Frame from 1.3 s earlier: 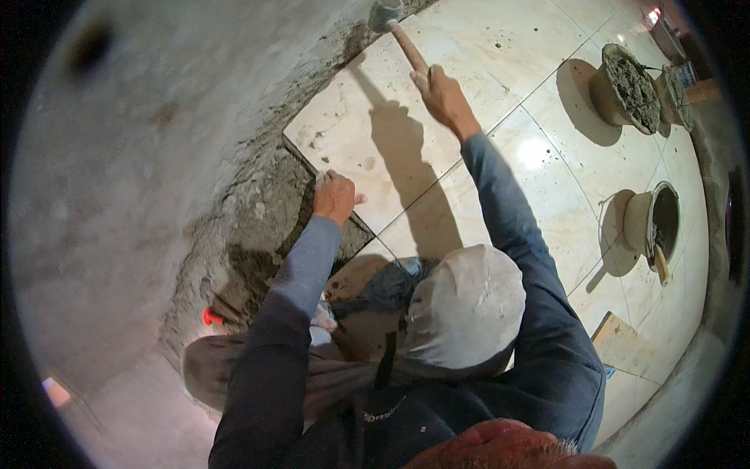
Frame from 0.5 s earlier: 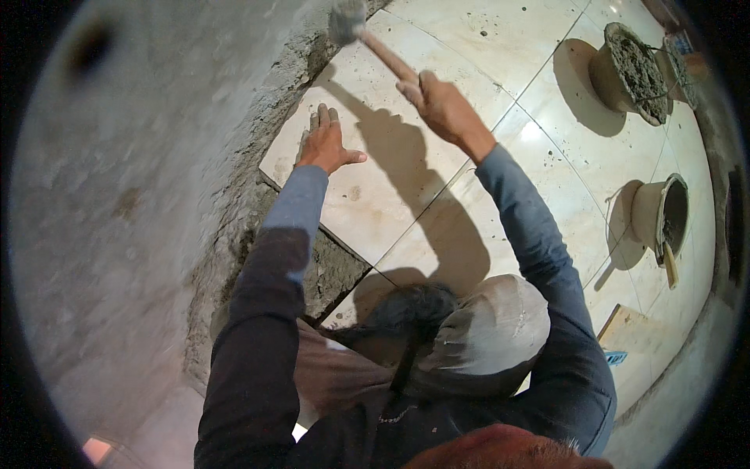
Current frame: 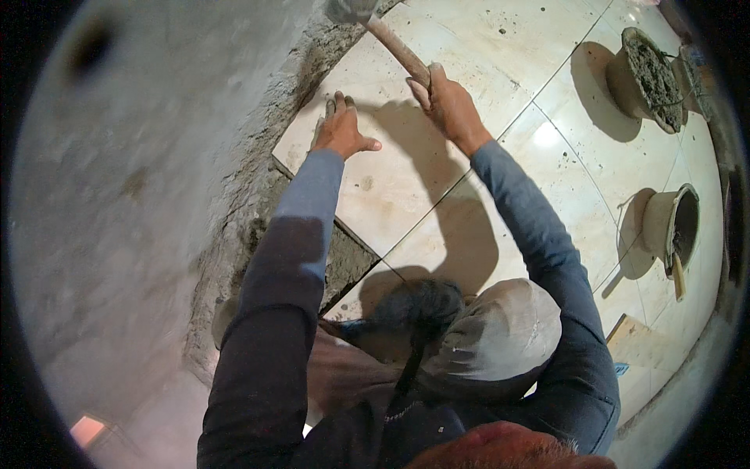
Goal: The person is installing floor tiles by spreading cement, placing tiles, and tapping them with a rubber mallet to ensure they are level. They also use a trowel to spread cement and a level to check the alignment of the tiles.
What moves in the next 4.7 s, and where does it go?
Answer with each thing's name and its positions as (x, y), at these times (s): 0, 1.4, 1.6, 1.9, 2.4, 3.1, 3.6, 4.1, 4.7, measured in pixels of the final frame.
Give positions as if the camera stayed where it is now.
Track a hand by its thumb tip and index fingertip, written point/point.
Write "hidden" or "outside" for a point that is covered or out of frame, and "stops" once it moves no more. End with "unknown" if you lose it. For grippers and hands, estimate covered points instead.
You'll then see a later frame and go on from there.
rubber mallet with wooden handle: (381, 33) (394, 64) (442, 62) (502, 84) (498, 119) (448, 4) (406, 26) (388, 22) (399, 33)
left hand: (372, 148)/(341, 100) (377, 140)/(350, 118) (374, 145)/(344, 119) (369, 149)/(341, 115) (394, 166)/(360, 114) (395, 172)/(357, 119) (397, 171)/(361, 117) (394, 172)/(359, 119) (399, 170)/(363, 114)
right hand: (406, 82)/(426, 78) (428, 117)/(444, 117) (453, 127)/(473, 130) (495, 150)/(508, 161) (504, 164)/(517, 167) (435, 39)/(456, 32) (426, 73)/(445, 72) (416, 73)/(436, 75) (421, 82)/(439, 83)

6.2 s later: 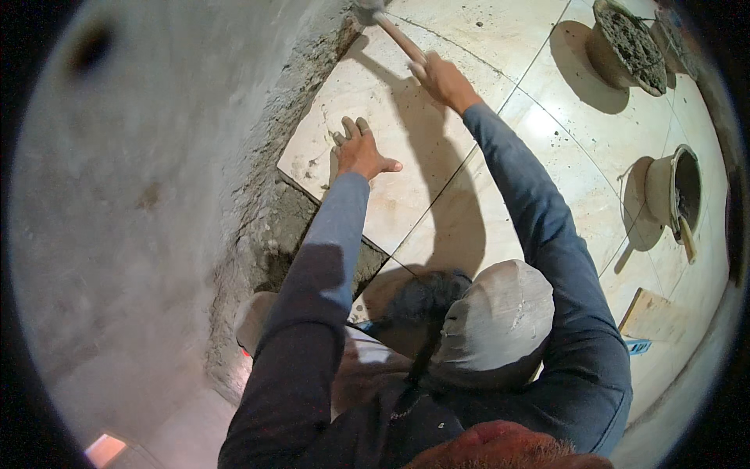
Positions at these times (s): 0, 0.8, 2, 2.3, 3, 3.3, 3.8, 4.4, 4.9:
rubber mallet with wooden handle: (391, 29) (497, 112) (418, 173) (395, 198) (373, 197) (359, 117) (328, 86) (356, 66) (422, 50)
left hand: (397, 166)/(356, 117) (391, 170)/(351, 125) (342, 180)/(318, 142) (342, 175)/(315, 135) (335, 174)/(315, 145) (347, 180)/(322, 142) (352, 184)/(327, 147) (347, 173)/(327, 145) (342, 192)/(318, 148)
right hand: (412, 67)/(430, 68) (491, 134)/(495, 132) (437, 215)/(455, 208) (444, 235)/(458, 225) (423, 240)/(441, 236) (394, 163)/(410, 159) (370, 124)/(391, 115) (374, 122)/(391, 116) (402, 84)/(423, 84)

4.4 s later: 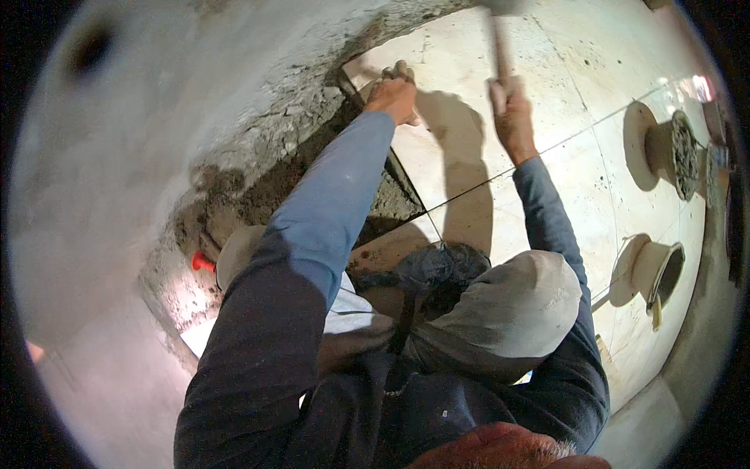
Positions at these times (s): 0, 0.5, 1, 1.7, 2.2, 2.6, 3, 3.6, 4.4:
rubber mallet with wooden handle: (500, 32) (543, 55) (525, 11) (534, 41) (576, 91) (596, 134) (564, 138) (477, 143) (551, 212)
left hand: (410, 115)/(403, 79) (400, 130)/(395, 77) (399, 128)/(394, 75) (397, 123)/(392, 73) (400, 124)/(397, 72) (405, 111)/(402, 60) (400, 102)/(400, 53) (407, 107)/(404, 55) (500, 197)/(495, 161)
right hand: (489, 84)/(500, 88) (514, 69)/(525, 80) (524, 41)/(530, 61) (523, 60)/(529, 77) (555, 116)/(562, 127) (570, 156)/(566, 159) (533, 179)/(539, 187) (501, 197)/(513, 199) (533, 253)/(523, 257)

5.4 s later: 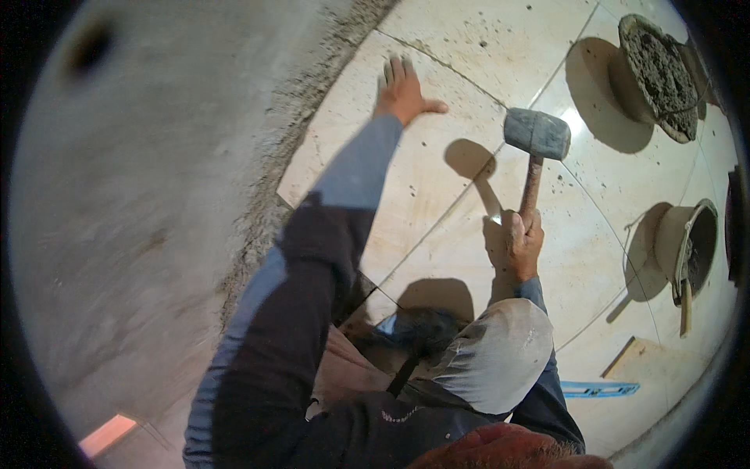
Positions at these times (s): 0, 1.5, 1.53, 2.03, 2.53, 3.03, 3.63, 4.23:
rubber mallet with wooden handle: (536, 164) (374, 36) (365, 30) (353, 56) (379, 82) (341, 47) (417, 86) (590, 289)
left hand: (443, 114)/(409, 57) (418, 145)/(388, 96) (417, 146)/(387, 97) (388, 162)/(354, 117) (394, 165)/(361, 119) (386, 162)/(352, 119) (389, 150)/(361, 113) (420, 314)/(428, 304)
right hand: (516, 213)/(518, 215) (412, 90)/(429, 86) (407, 89)/(426, 85) (390, 129)/(412, 118) (402, 113)/(425, 107) (382, 109)/(410, 105) (444, 144)/(464, 145) (558, 311)/(565, 311)

